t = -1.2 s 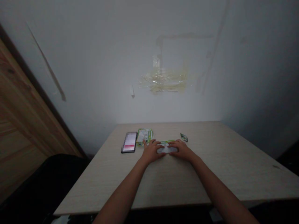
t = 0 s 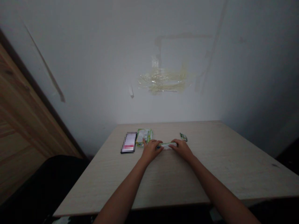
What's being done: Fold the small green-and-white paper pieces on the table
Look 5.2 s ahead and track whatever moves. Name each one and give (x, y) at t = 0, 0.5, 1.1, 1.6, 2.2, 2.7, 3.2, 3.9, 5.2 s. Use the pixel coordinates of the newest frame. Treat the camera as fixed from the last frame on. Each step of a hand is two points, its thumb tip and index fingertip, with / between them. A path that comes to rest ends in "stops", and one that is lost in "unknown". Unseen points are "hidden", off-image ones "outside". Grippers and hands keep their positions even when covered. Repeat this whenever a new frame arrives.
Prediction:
left hand: (163, 148)/(163, 143) (163, 147)/(164, 146) (163, 149)/(165, 148) (166, 150)/(167, 149) (164, 150)/(166, 149) stops

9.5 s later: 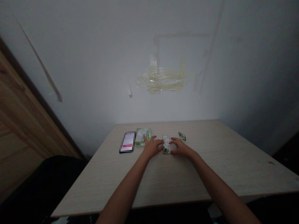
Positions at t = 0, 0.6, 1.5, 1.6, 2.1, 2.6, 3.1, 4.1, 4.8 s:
right hand: (171, 153)/(169, 144) (171, 154)/(170, 144) (171, 143)/(170, 142) (171, 142)/(170, 141) (171, 140)/(168, 139) (171, 140)/(168, 137) (171, 142)/(169, 141) (170, 143)/(169, 143) (169, 140)/(168, 138)

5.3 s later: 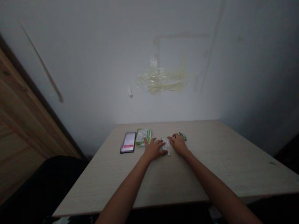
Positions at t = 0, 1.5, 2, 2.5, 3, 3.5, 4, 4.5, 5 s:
right hand: (170, 140)/(168, 137) (170, 149)/(169, 140) (171, 154)/(169, 141) (171, 156)/(170, 141) (172, 149)/(171, 149) (171, 146)/(170, 146) (170, 142)/(169, 142) (170, 142)/(169, 140) (170, 141)/(169, 139)

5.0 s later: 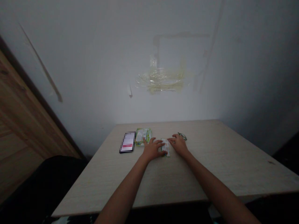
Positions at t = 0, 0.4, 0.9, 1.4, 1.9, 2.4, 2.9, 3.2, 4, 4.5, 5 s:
right hand: (170, 140)/(168, 139) (169, 142)/(168, 139) (169, 146)/(169, 141) (170, 151)/(169, 142) (171, 154)/(169, 142) (170, 154)/(169, 142) (171, 158)/(169, 142) (170, 154)/(169, 143) (170, 150)/(170, 150) (169, 145)/(168, 144) (170, 145)/(168, 144)

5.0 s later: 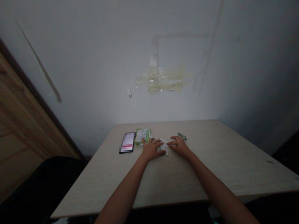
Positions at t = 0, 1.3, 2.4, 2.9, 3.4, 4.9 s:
right hand: (170, 145)/(168, 144) (169, 142)/(167, 139) (168, 145)/(168, 140) (168, 149)/(168, 141) (170, 155)/(168, 142) (169, 150)/(167, 145)

